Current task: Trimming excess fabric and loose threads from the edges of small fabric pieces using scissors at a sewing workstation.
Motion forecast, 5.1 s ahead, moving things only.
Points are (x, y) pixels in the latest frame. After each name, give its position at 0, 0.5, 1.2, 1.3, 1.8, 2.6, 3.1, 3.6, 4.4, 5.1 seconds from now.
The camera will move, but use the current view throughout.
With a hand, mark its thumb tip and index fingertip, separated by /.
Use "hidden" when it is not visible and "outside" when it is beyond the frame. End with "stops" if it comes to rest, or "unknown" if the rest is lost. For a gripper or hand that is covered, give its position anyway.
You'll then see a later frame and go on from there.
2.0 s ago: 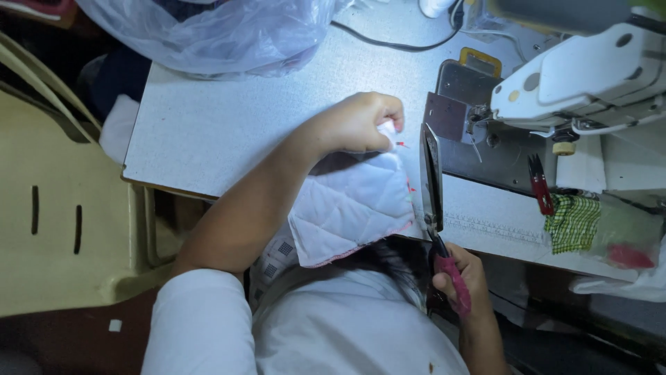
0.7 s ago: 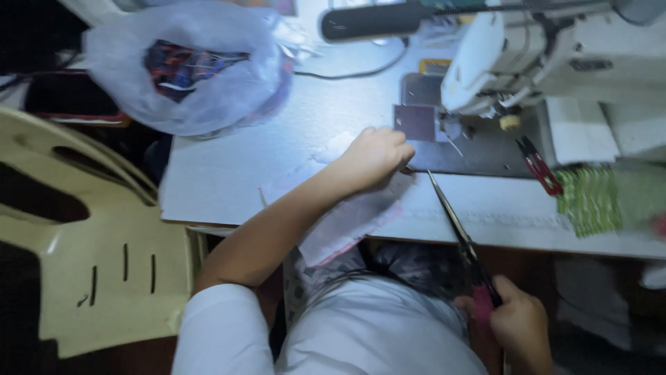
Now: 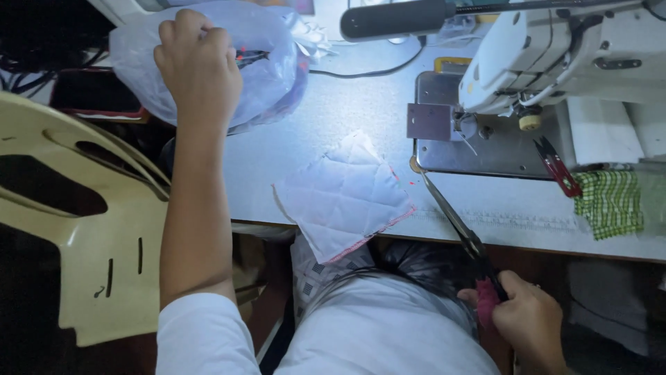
quilted fabric square, red-striped with white backing: (343, 198) (357, 194) (334, 200) (331, 200) (321, 193) stops
large scissors with pink-wrapped handle: (475, 250) (477, 248) (469, 244) (470, 245) (474, 249) (486, 249) (490, 257) (485, 254) (470, 260) (436, 259)
left hand: (222, 50)/(223, 56) (364, 153)/(343, 142) (361, 148)/(358, 138) (382, 161)/(359, 144) (377, 157)/(382, 165) (254, 58)/(253, 24) (421, 182)/(410, 131) (427, 239)/(437, 219) (186, 75)/(190, 65) (363, 197)/(349, 156)
right hand: (463, 291)/(505, 304) (465, 289)/(503, 304) (460, 290)/(493, 302) (465, 294)/(493, 304) (472, 298)/(490, 301) (493, 287)/(498, 308) (476, 304)/(504, 310) (473, 297)/(496, 305) (463, 310)/(485, 313) (446, 308)/(473, 304)

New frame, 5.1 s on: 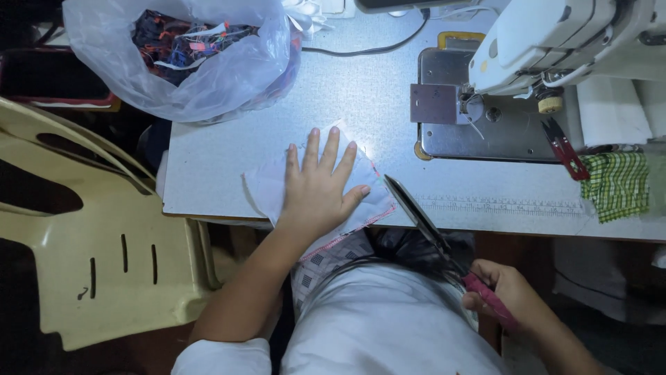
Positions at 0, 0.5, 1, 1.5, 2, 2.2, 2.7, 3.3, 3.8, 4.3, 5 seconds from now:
large scissors with pink-wrapped handle: (442, 248) (434, 233) (434, 233) (432, 226) (434, 226) (434, 226) (429, 225) (429, 215) (470, 231) (491, 241) (479, 250)
left hand: (368, 188)/(353, 144) (367, 186)/(349, 143) (365, 184)/(348, 144) (365, 183)/(346, 143) (365, 182)/(345, 142) (365, 182)/(344, 142) (365, 183)/(344, 143) (360, 190)/(346, 150) (359, 143)/(363, 152) (219, 22)/(223, 14) (312, 161)/(319, 164)
right hand: (455, 297)/(481, 292) (450, 277)/(471, 277) (452, 277)/(464, 277) (439, 269)/(447, 269) (439, 270)/(465, 272) (440, 268)/(467, 272) (433, 266)/(462, 270) (439, 248)/(457, 260) (470, 280)/(484, 285) (484, 288)/(495, 295) (472, 295)/(488, 297)

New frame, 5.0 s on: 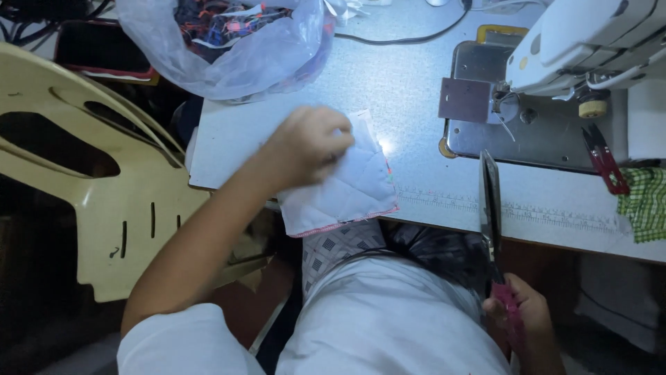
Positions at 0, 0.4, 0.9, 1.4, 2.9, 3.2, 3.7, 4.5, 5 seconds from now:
quilted fabric square, red-striped with white backing: (341, 182) (332, 170) (318, 159) (307, 155) (302, 157) (302, 157) (303, 157) (331, 173) (331, 173)
large scissors with pink-wrapped handle: (492, 253) (465, 260) (449, 236) (441, 229) (443, 228) (440, 223) (439, 222) (477, 225) (496, 242)
left hand: (330, 144)/(336, 148) (369, 189)/(374, 172) (361, 174)/(369, 160) (348, 167)/(369, 157) (360, 170)/(366, 149) (358, 173)/(365, 149) (358, 170)/(364, 149) (399, 125)/(392, 118) (318, 22)/(329, 23)
right hand: (479, 297)/(495, 302) (466, 309)/(471, 304) (472, 274)/(478, 283) (449, 279)/(470, 281) (441, 275)/(468, 281) (435, 268)/(458, 273) (434, 263)/(463, 273) (470, 277)/(485, 276) (483, 291)/(493, 292)

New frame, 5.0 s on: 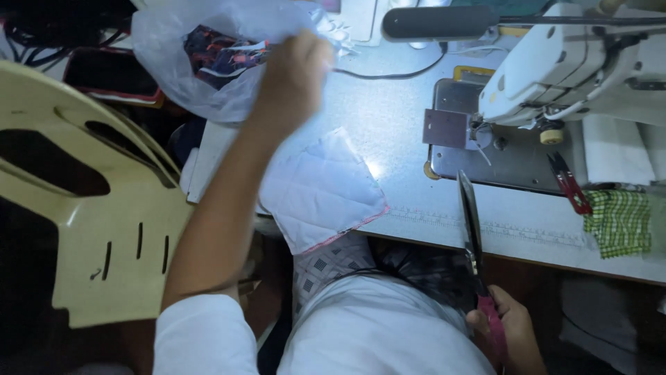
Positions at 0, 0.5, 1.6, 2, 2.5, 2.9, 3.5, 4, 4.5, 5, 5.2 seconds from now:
quilted fabric square, red-striped with white backing: (323, 193) (323, 193) (375, 139) (361, 150) (354, 161) (354, 181) (380, 180) (364, 201) (359, 201) (355, 204) (354, 205)
large scissors with pink-wrapped handle: (475, 260) (467, 264) (486, 264) (474, 259) (466, 262) (468, 259) (467, 255) (473, 255) (453, 244) (453, 237) (452, 231)
left hand: (312, 60)/(322, 62) (246, 51)/(256, 32) (348, 159)/(363, 139) (385, 194)/(357, 167) (398, 228)/(405, 182) (382, 218)/(397, 206) (354, 173)/(367, 157) (371, 149)/(379, 145) (381, 162)/(394, 152) (384, 169)/(397, 154) (383, 168)/(396, 154)
right hand: (465, 308)/(474, 310) (456, 308)/(468, 313) (461, 304)/(483, 313) (455, 306)/(486, 315) (452, 309)/(475, 315) (454, 305)/(475, 313) (454, 302)/(465, 293) (463, 305)/(481, 304) (449, 295)/(466, 292) (452, 290)/(470, 288) (456, 286)/(482, 285)

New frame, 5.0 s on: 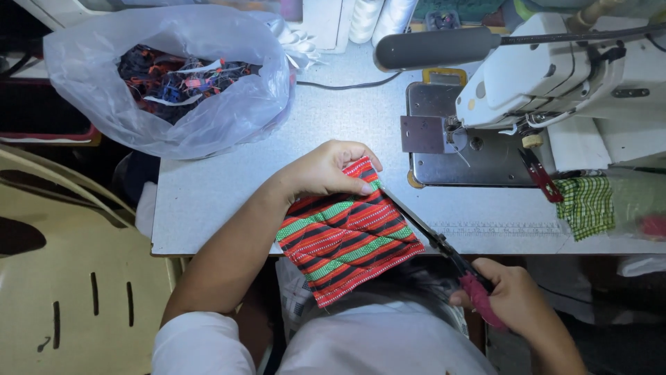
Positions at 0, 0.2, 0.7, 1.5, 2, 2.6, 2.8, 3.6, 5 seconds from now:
quilted fabric square, red-striped with white backing: (347, 234) (345, 235) (343, 234) (339, 239) (337, 239) (335, 241) (333, 242) (331, 243) (363, 235)
large scissors with pink-wrapped handle: (442, 244) (441, 238) (443, 259) (430, 262) (430, 264) (432, 262) (428, 259) (421, 256) (495, 253)
left hand: (370, 191)/(380, 173) (369, 189)/(379, 172) (369, 187)/(380, 167) (368, 191)/(377, 166) (367, 190)/(376, 163) (368, 192)/(379, 155) (366, 192)/(380, 145) (364, 192)/(379, 139) (355, 157)/(362, 161)
right hand: (450, 298)/(467, 293) (452, 293)/(477, 288) (448, 314)/(457, 301) (429, 316)/(445, 302) (422, 310)/(438, 304) (424, 308)/(441, 300) (417, 301)/(429, 285) (410, 292)/(417, 275) (486, 300)/(525, 313)

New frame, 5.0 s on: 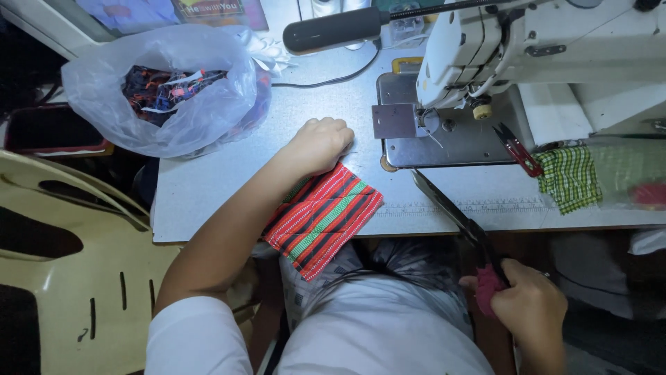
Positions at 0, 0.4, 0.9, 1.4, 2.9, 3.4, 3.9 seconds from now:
quilted fabric square, red-striped with white backing: (323, 219) (323, 219) (323, 219) (323, 219) (327, 212) (320, 208) (340, 186)
large scissors with pink-wrapped handle: (475, 232) (485, 235) (534, 240) (619, 232) (571, 142) (580, 144) (580, 144)
left hand: (333, 149)/(340, 152) (352, 160)/(359, 164) (193, 47)/(198, 41) unknown
right hand: (469, 279)/(508, 290) (473, 285)/(518, 296) (510, 281)/(552, 301) (581, 265)/(628, 288) (571, 155)/(609, 149) (328, 202)/(321, 169) (341, 187)/(349, 151)

